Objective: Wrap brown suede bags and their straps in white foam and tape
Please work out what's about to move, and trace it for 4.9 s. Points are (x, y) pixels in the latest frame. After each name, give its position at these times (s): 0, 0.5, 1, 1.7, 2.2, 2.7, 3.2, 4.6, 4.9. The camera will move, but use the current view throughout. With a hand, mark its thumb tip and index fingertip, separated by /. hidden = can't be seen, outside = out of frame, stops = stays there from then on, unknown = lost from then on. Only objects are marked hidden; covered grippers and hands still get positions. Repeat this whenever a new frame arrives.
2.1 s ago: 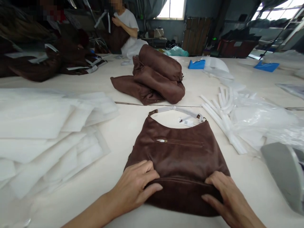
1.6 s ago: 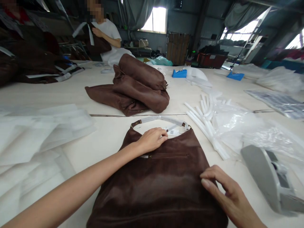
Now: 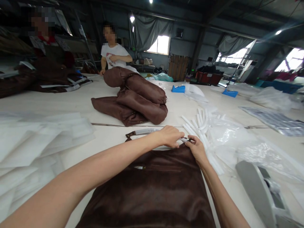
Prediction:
brown suede shoulder bag: (151, 187) (153, 189) (109, 188) (115, 189) (110, 186) (121, 170) (126, 155) (109, 195) (110, 191)
small white foam sheet: hidden hidden hidden hidden hidden hidden hidden (175, 179) (169, 176)
right hand: (184, 141)/(185, 137) (201, 190)/(196, 185) outside (179, 165)/(184, 164) (185, 149)/(193, 154) (225, 161)/(221, 157) (216, 150)/(218, 153) (178, 177)/(175, 173) (177, 178)/(172, 176)

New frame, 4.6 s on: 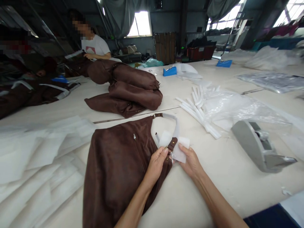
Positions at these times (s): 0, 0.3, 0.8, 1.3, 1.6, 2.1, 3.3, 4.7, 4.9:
brown suede shoulder bag: (123, 168) (123, 165) (124, 162) (126, 165) (124, 168) (121, 165) (122, 162) (145, 134) (144, 135)
small white foam sheet: (176, 147) (171, 146) (174, 147) (178, 149) (173, 150) (167, 150) (170, 150) (176, 150) (176, 151)
left hand: (168, 149)/(171, 155) (167, 150)/(164, 154) (173, 149)/(169, 144) (176, 148)/(172, 144) (175, 147)/(169, 146) (164, 140)/(164, 146) (175, 145)/(172, 150) (179, 151)/(176, 156) (179, 151)/(176, 155)
right hand: (177, 144)/(175, 143) (177, 145)/(173, 145) (179, 144)/(173, 143) (188, 150)/(181, 147) (180, 149)/(175, 147) (173, 148)/(168, 151) (177, 148)/(178, 148) (272, 143)/(276, 148) (273, 145)/(277, 148)

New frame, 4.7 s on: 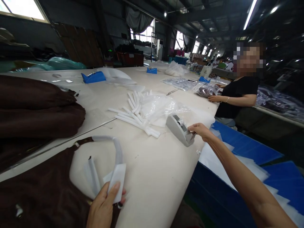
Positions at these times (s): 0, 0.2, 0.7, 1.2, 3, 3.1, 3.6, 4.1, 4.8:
brown suede shoulder bag: (40, 199) (38, 203) (33, 225) outside outside outside outside outside outside
small white foam sheet: (117, 182) (117, 184) (124, 189) (109, 203) (95, 197) (98, 196) (91, 211) (113, 218) outside
piece of clear tape: hidden (189, 132) (201, 139) (187, 158) hidden hidden hidden hidden hidden
left hand: (120, 181)/(120, 188) (119, 181)/(120, 187) (123, 183)/(121, 185) (117, 184)/(121, 186) (115, 194)/(115, 176) (117, 193)/(111, 177) (122, 194)/(105, 176) (117, 225)/(115, 188) (81, 147)/(78, 143)
right hand: (186, 129)/(189, 132) (187, 130)/(189, 131) (200, 135)/(202, 139) (186, 156)/(189, 158) unknown

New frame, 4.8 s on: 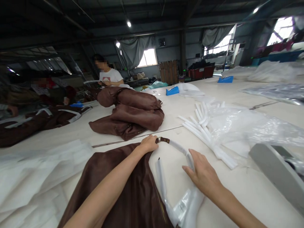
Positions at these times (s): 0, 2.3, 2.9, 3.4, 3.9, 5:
brown suede shoulder bag: (119, 190) outside outside outside outside outside
small white foam sheet: hidden (249, 174) (166, 178) (164, 175) (169, 174) (169, 174)
left hand: (162, 139)/(160, 134) (165, 183)/(161, 181) (163, 179)/(159, 180) (163, 180)/(161, 168) (167, 180)/(164, 172) (167, 186)/(172, 173)
right hand: (189, 165)/(188, 153) (269, 178)/(263, 174) (173, 174)/(173, 170) (173, 175)/(174, 171) (187, 193)/(181, 188) (178, 177)/(181, 153)

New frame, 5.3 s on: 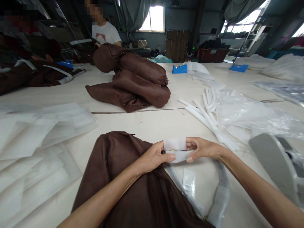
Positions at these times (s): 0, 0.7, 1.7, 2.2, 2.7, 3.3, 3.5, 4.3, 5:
brown suede shoulder bag: (131, 190) (134, 181) (156, 169) (160, 175) (164, 175) (130, 197) (123, 183) (132, 184) (136, 181)
small white foam sheet: (176, 149) (178, 156) (176, 148) (177, 148) (177, 148) (175, 148) (172, 151) (175, 149) (170, 147)
piece of clear tape: hidden hidden hidden hidden outside outside outside (176, 155) (171, 153)
left hand: (179, 158)/(180, 150) (171, 159)/(174, 161) (179, 150)/(170, 155) (181, 150)/(172, 154) (180, 147)/(173, 152) (177, 152)/(173, 153) (176, 151)/(172, 154) (175, 150)/(172, 154) (169, 145)/(169, 150)
right hand: (189, 162)/(177, 148) (187, 154)/(183, 160) (250, 168)/(243, 158) outside outside outside outside (177, 153)/(180, 163) (170, 150)/(170, 153)

